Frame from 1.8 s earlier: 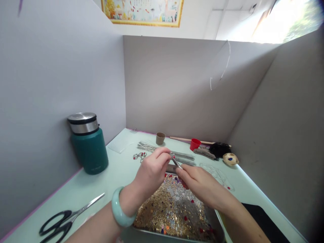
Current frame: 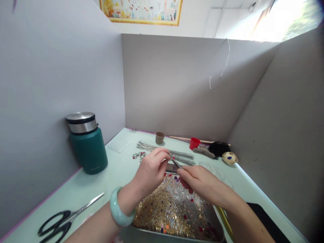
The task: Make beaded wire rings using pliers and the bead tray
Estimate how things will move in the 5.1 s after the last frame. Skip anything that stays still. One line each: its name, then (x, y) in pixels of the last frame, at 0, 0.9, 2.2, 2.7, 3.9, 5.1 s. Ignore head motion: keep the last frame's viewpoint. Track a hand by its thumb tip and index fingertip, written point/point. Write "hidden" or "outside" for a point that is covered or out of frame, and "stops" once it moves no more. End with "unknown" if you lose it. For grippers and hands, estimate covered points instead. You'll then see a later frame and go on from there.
black-handled pliers: (179, 167) (179, 175) (173, 163) (173, 163) (171, 174) (170, 174)
left hand: (165, 160)/(173, 162) (169, 154)/(170, 154) (170, 156)/(168, 157) (170, 157)/(169, 157) (165, 151)/(167, 154) (166, 153)/(165, 154)
right hand: (178, 168)/(186, 186) (175, 166)/(177, 185) (173, 164)/(174, 178) (173, 166)/(174, 176) (169, 164)/(167, 179) (167, 165)/(167, 180)

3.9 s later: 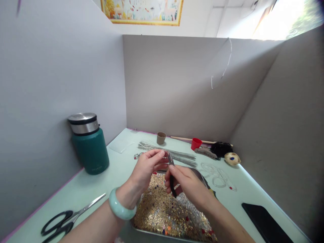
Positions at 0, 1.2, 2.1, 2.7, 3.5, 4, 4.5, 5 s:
black-handled pliers: (172, 175) (171, 175) (173, 176) (172, 176) (176, 176) (174, 177) (172, 166) (170, 172)
wire ring with red bead: (167, 155) (167, 155) (167, 155) (167, 154) (168, 154) (167, 155) (169, 157) (172, 159)
left hand: (166, 151)/(168, 154) (167, 154)/(166, 154) (166, 153)/(167, 154) (166, 152)/(166, 152) (168, 154)/(169, 152) (167, 154)/(167, 152) (171, 160)/(167, 155) (173, 162)/(169, 153)
right hand: (169, 165)/(168, 180) (168, 166)/(167, 181) (169, 164)/(168, 180) (169, 163)/(168, 178) (172, 163)/(171, 179) (169, 166)/(170, 182) (170, 167)/(171, 179) (171, 166)/(174, 175)

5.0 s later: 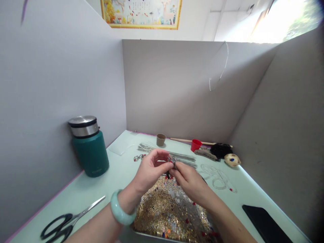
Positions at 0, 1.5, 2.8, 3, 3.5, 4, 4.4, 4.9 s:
black-handled pliers: (169, 174) (172, 182) (173, 180) (173, 177) (172, 171) (172, 176) (168, 182) (178, 200)
wire ring with red bead: (172, 161) (173, 165) (174, 164) (173, 163) (177, 159) (178, 163) (172, 165) (168, 160)
left hand: (173, 164)/(168, 155) (177, 170)/(174, 163) (177, 170)/(177, 158) (177, 169)/(176, 157) (180, 181)/(178, 160) (173, 185)/(174, 187) (176, 169)/(175, 159) (171, 163)/(172, 154)
right hand: (171, 168)/(174, 177) (173, 172)/(175, 184) (175, 171)/(179, 181) (174, 169)/(178, 180) (177, 167)/(175, 175) (179, 172)/(175, 182) (172, 172)/(171, 184) (177, 194)/(178, 197)

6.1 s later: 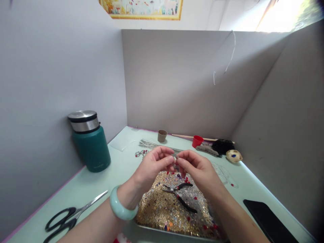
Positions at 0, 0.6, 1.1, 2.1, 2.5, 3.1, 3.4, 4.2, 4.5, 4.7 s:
wire ring with red bead: (175, 160) (180, 152) (168, 161) (169, 160) (170, 160) (168, 164) (168, 163) (170, 161) (169, 162) (169, 165)
left hand: (175, 157)/(174, 153) (159, 141)/(170, 146) (156, 139)/(176, 144) (155, 140)/(178, 143) (152, 139)/(177, 142) (151, 139)/(178, 143) (151, 139)/(178, 143) (152, 139)/(179, 144) stops
right hand: (178, 159)/(177, 159) (180, 155)/(180, 151) (170, 166)/(172, 159) (171, 162)/(172, 165) (170, 164)/(169, 167) (167, 170)/(170, 170) (168, 170)/(169, 168) (170, 166)/(172, 164) (169, 169)/(168, 166) (166, 173)/(164, 161)

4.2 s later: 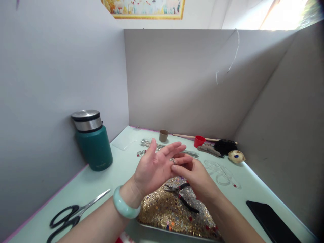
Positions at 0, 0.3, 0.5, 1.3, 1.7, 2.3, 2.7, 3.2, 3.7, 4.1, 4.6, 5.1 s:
wire ring with red bead: (173, 161) (172, 162) (171, 165) (185, 158) (180, 161) (177, 160) (174, 158) (177, 160) (176, 162) (174, 161) (178, 156) (171, 161)
left hand: (154, 139)/(182, 144) (155, 139)/(182, 144) (157, 140)/(183, 145) (159, 140)/(185, 146) (178, 157)/(179, 161) (178, 157)/(177, 160) (174, 153)/(173, 157) (177, 155)/(175, 166) (175, 153)/(175, 167) (173, 151)/(175, 161) (166, 146)/(173, 153) (161, 140)/(179, 146)
right hand: (172, 166)/(174, 163) (171, 169)/(170, 166) (168, 173)/(166, 161) (181, 162)/(177, 154) (178, 163)/(175, 155) (179, 159)/(179, 164) (175, 159)/(176, 165) (179, 160)/(178, 162) (179, 160)/(177, 166) (174, 164)/(175, 153) (177, 159)/(179, 154) (169, 165)/(171, 159)

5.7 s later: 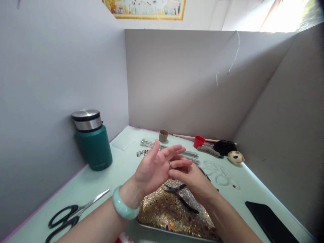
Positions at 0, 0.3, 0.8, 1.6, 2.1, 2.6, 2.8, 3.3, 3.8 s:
wire ring with red bead: (170, 165) (172, 161) (171, 162) (171, 164) (169, 163) (169, 163) (171, 165) (178, 169) (177, 170)
left hand: (157, 140)/(182, 147) (157, 140)/(182, 146) (157, 139)/(182, 146) (157, 140)/(185, 149) (159, 140)/(180, 149) (160, 140)/(178, 145) (168, 145)/(183, 152) (188, 191)/(191, 206) (188, 195)/(191, 214)
right hand: (168, 173)/(167, 161) (171, 169)/(174, 166) (171, 169)/(172, 165) (171, 171)/(173, 163) (170, 172)/(171, 161) (189, 154)/(188, 157) (189, 152)/(188, 156) (181, 166)/(173, 165) (178, 171)/(176, 174)

